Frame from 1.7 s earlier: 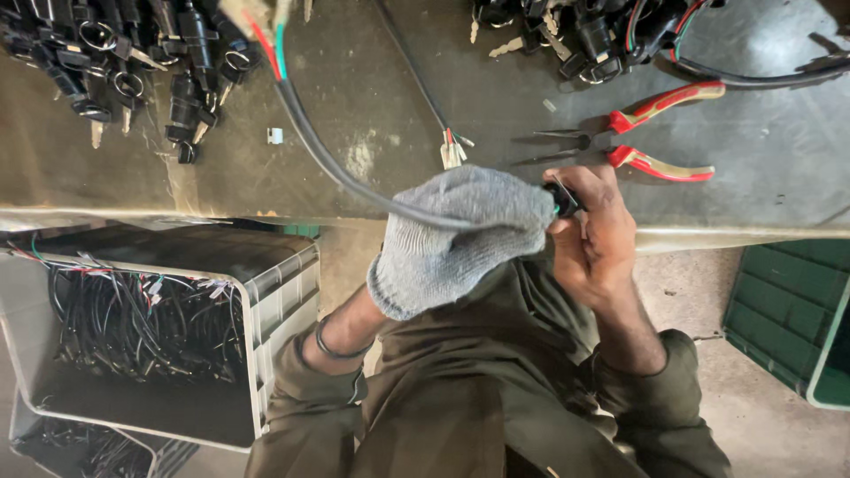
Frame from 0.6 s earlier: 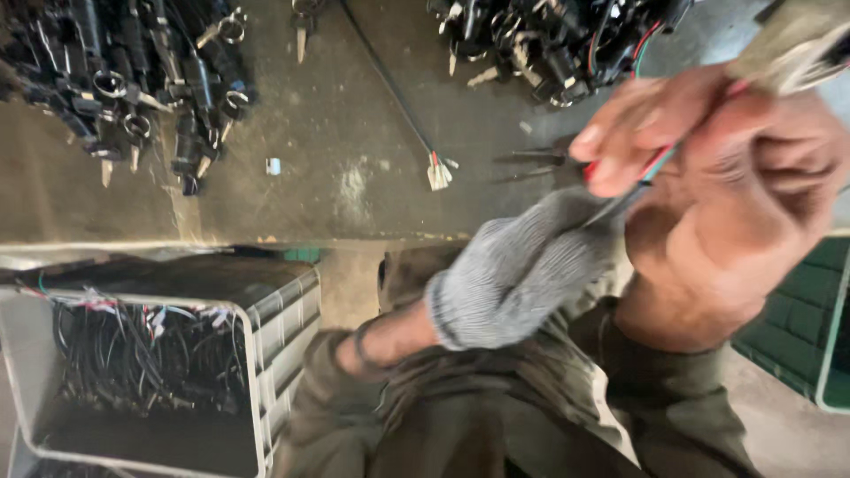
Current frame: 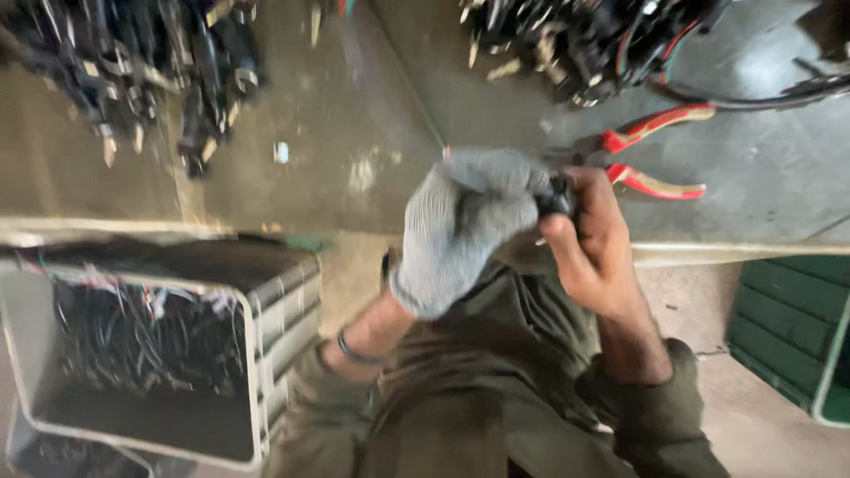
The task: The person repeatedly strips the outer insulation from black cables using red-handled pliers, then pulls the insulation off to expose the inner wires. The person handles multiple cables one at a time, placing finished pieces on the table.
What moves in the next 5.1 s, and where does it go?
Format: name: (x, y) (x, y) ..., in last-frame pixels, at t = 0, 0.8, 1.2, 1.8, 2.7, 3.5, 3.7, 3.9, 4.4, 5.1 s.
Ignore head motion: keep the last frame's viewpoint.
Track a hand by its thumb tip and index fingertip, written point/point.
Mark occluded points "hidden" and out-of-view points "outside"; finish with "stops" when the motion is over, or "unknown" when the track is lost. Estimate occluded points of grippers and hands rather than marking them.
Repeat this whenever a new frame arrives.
red-handled pliers: (616, 157) (616, 157) (616, 157) (616, 157) (717, 179) (571, 224) (575, 231) (583, 227) (578, 253) (610, 155)
black cable with key switch: (525, 197) (515, 216) (567, 194) (543, 250) (587, 220) (548, 217) (549, 220) (555, 205) (563, 257) (147, 117)
left hand: (519, 209)/(504, 188) (543, 237)/(512, 177) (564, 245)/(561, 186) (544, 273)/(552, 258) (541, 240)/(557, 215) (536, 258)/(521, 168) (539, 255)/(524, 179) (511, 241)/(525, 181) (539, 307)/(551, 224) (219, 142)/(79, 99)
right hand: (545, 219)/(548, 183) (551, 229)/(554, 192) (572, 231)/(561, 219) (548, 265)/(520, 250) (660, 203)/(646, 168) (554, 231)/(558, 195) (554, 224)/(576, 209) (567, 226)/(595, 214) (538, 227)/(549, 215) (544, 193)/(632, 122)

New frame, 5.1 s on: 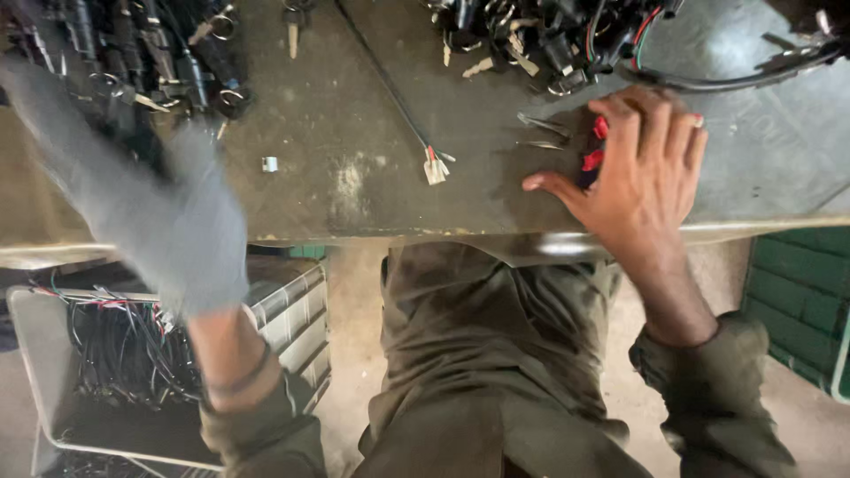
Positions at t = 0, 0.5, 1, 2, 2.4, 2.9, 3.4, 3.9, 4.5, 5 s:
black cable with key switch: (133, 139) (139, 68) stops
black cable with key switch: hidden hidden (558, 223) (478, 226) (573, 308) (484, 173) (473, 211) (490, 212) (492, 183) (527, 245)
left hand: (207, 158)/(69, 127) outside (520, 265)/(508, 228) (422, 226)/(450, 213) (594, 353)/(595, 294) (468, 214)/(498, 171) (489, 244)/(472, 194) (531, 230)/(500, 152) (537, 209)/(534, 178) (527, 292)/(545, 251)
right hand: (533, 185)/(613, 109) (562, 159)/(633, 114) (662, 180)/(588, 174) (493, 269)/(500, 245) (662, 367)/(570, 293) (528, 187)/(516, 157) (544, 218)/(541, 173) (568, 222)/(560, 182) (554, 214)/(536, 204) (531, 264)/(510, 240)

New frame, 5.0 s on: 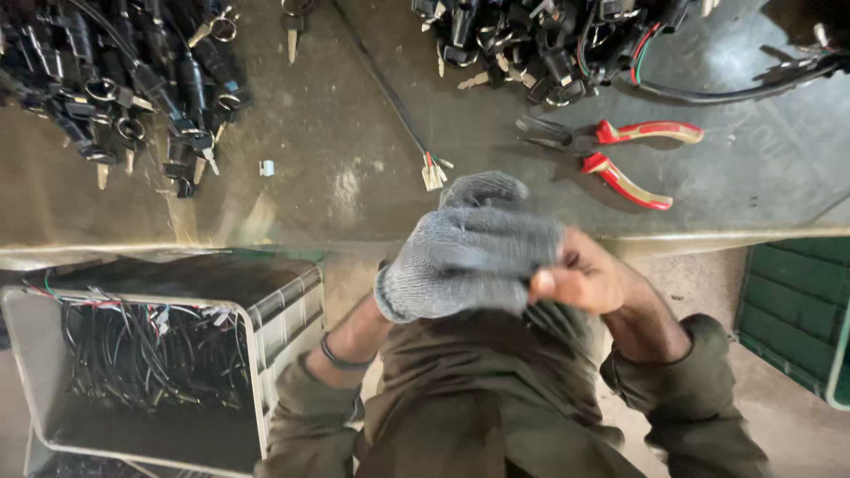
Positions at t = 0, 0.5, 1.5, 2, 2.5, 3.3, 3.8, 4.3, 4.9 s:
red-handled pliers: (600, 147) (600, 147) (560, 218) (552, 223) (558, 229) (552, 233) (604, 149) stops
black cable with key switch: (525, 252) (509, 155) (528, 224) (532, 221) (539, 204) (545, 228) (177, 132) (163, 26) (163, 26)
left hand: (524, 300)/(543, 259) (516, 212)/(519, 146) (506, 252)/(507, 196) (529, 263)/(502, 182) (501, 240)/(516, 180) (521, 286)/(513, 209) (218, 116)/(110, 42) outside (485, 202)/(502, 180)
right hand: (528, 271)/(508, 246) (542, 197)/(562, 155) (520, 203)/(561, 195) (535, 229)/(541, 198) (539, 217)/(553, 196) (532, 245)/(534, 206) (544, 192)/(623, 119) (565, 167)/(625, 127) (589, 239)/(523, 217)

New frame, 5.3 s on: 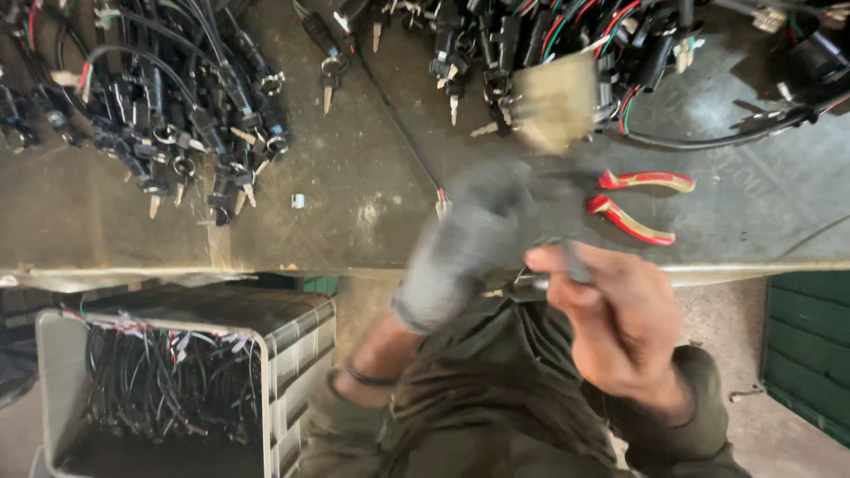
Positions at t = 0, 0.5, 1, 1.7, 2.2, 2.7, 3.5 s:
black cable with key switch: (574, 263) (517, 240) (619, 307) (475, 206) (483, 252) (475, 267) (779, 34)
left hand: (469, 218)/(491, 198) (511, 228)/(524, 214) (606, 337)/(616, 320) (487, 238)/(493, 206) (505, 266)/(472, 197) (511, 270)/(496, 258) (481, 258)/(479, 214)
right hand: (560, 284)/(544, 257) (531, 250)/(540, 265) (804, 234)/(687, 221) (516, 261)/(512, 245) (536, 246)/(532, 212) (523, 253)/(526, 204) (713, 42)/(717, 27)

